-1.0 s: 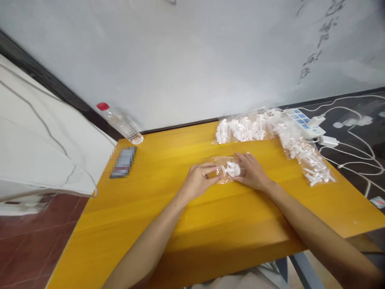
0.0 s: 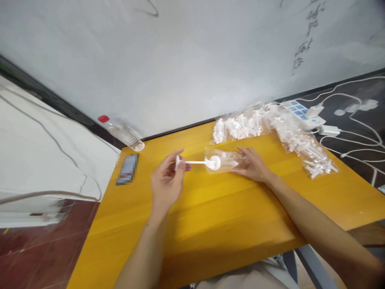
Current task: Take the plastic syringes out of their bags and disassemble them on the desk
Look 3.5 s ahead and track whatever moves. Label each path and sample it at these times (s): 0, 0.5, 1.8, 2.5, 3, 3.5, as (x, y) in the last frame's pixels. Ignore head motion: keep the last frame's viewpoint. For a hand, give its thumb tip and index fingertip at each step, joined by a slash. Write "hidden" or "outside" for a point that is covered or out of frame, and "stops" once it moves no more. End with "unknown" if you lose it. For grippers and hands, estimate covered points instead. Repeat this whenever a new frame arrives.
clear plastic syringe with white plunger: (218, 163) (193, 174) (190, 178) (185, 175) (181, 174) (182, 177)
clear plastic bag: (226, 161) (246, 158) (250, 156) stops
left hand: (184, 161)/(182, 152) (152, 178)/(151, 173) (186, 184)/(183, 175) (182, 181)/(180, 175) (177, 181)/(174, 173) (174, 174)/(177, 177)
right hand: (234, 170)/(237, 148) (253, 172)/(252, 147) (204, 161)/(217, 176) (202, 164)/(210, 175) (199, 166)/(205, 174) (197, 168)/(206, 177)

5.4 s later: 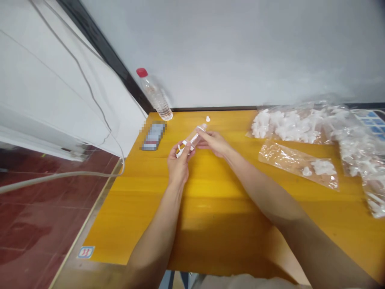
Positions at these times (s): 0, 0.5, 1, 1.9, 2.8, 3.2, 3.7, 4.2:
clear plastic syringe with white plunger: (194, 139) (185, 122) (188, 121) (187, 122) (191, 125) stops
clear plastic bag: (298, 165) (298, 165) (298, 165) (298, 165) (270, 170) (261, 169) (256, 174) (274, 175)
left hand: (188, 144)/(182, 144) (178, 124)/(173, 120) (190, 128)/(183, 119) (194, 130)/(189, 119) (246, 170)/(243, 166) (243, 175)/(240, 170) (237, 176)/(234, 170) (235, 174)/(233, 169)
right hand: (196, 127)/(197, 137) (188, 115)/(194, 122) (194, 115)/(198, 120) (203, 129)/(201, 119) (295, 168)/(299, 156) (296, 166)/(297, 161) (289, 169)/(291, 160) (312, 166)/(313, 155)

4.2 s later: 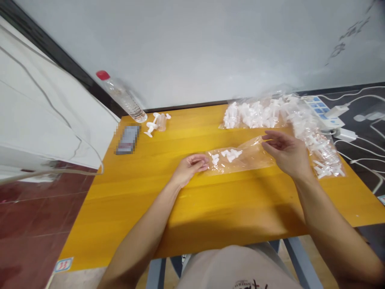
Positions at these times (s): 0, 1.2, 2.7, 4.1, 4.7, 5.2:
clear plastic bag: (239, 157) (261, 152) (277, 164) stops
small white cap: hidden hidden (201, 156) (172, 121) (172, 121) hidden
small white cap: hidden hidden (212, 153) (212, 153) (194, 141) (169, 121)
small white cap: hidden hidden (231, 158) (223, 157) (220, 149) hidden
left hand: (206, 162)/(206, 159) (218, 164)/(216, 152) (205, 161)/(206, 152) (197, 139)/(197, 135) (193, 141)/(194, 140) (171, 125)/(169, 123)
right hand: (263, 143)/(265, 135) (286, 136)/(289, 121) (301, 153)/(304, 143) (224, 163)/(225, 163) (224, 148)/(222, 150) (179, 123)/(177, 120)

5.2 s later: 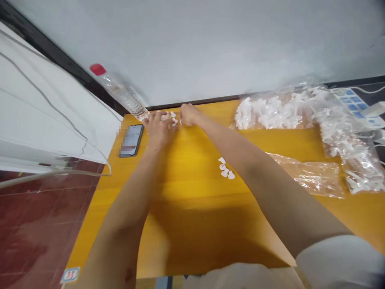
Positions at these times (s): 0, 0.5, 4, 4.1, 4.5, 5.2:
clear plastic bag: (308, 176) (308, 176) (292, 174) (293, 177) (278, 184) (303, 175)
left hand: (176, 125)/(174, 122) (198, 149)/(201, 143) (196, 142)/(190, 134) (235, 166)/(233, 153) (265, 199)/(264, 183) (301, 191)/(300, 173)
right hand: (185, 123)/(183, 119) (198, 135)/(200, 133) (295, 181)/(293, 170) (286, 190)/(283, 178) (291, 204)/(294, 187) (307, 210)/(333, 193)

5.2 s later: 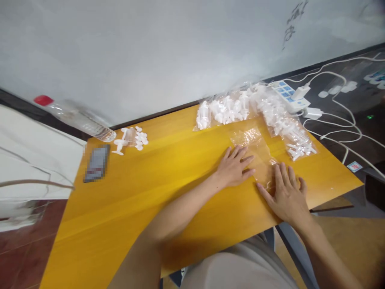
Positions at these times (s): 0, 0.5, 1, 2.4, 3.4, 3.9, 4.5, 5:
clear plastic syringe with white plunger: (203, 115) (203, 115) (198, 127) (205, 169) (203, 170) (147, 173) (167, 167) (172, 158)
clear plastic bag: (203, 117) (203, 117) (198, 125) (195, 175) (198, 173) (205, 159) (221, 158) (221, 158)
left hand: (254, 170)/(253, 156) (225, 140)/(219, 121) (201, 140)/(200, 126) (182, 176)/(174, 163) (176, 182)/(181, 178) (82, 186)/(90, 186) (120, 170)/(126, 171) (171, 165)/(164, 150)
right hand: (262, 185)/(277, 165) (271, 183)/(294, 159) (198, 121)/(203, 130) (204, 180)/(201, 156) (210, 179)/(206, 149) (217, 162)/(218, 140) (221, 157)/(221, 145) (185, 134)/(201, 154)

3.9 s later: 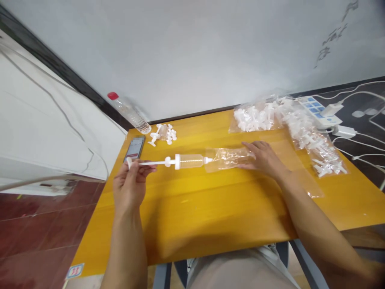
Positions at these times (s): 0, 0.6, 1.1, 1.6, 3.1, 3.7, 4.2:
clear plastic syringe with white plunger: (183, 161) (200, 159) (204, 152) (202, 152) (197, 147) (197, 153) (194, 151)
clear plastic bag: (232, 158) (257, 158) stops
left hand: (140, 162)/(142, 163) (164, 155)/(166, 157) (202, 158)/(195, 145) (201, 157)/(197, 153) (189, 151)/(189, 153) (194, 153)/(193, 154) (190, 153)/(188, 153)
right hand: (240, 164)/(242, 143) (248, 158)/(247, 148) (216, 134)/(226, 154) (217, 138)/(229, 153) (213, 135)/(223, 147) (213, 140)/(220, 151) (210, 134)/(223, 146)

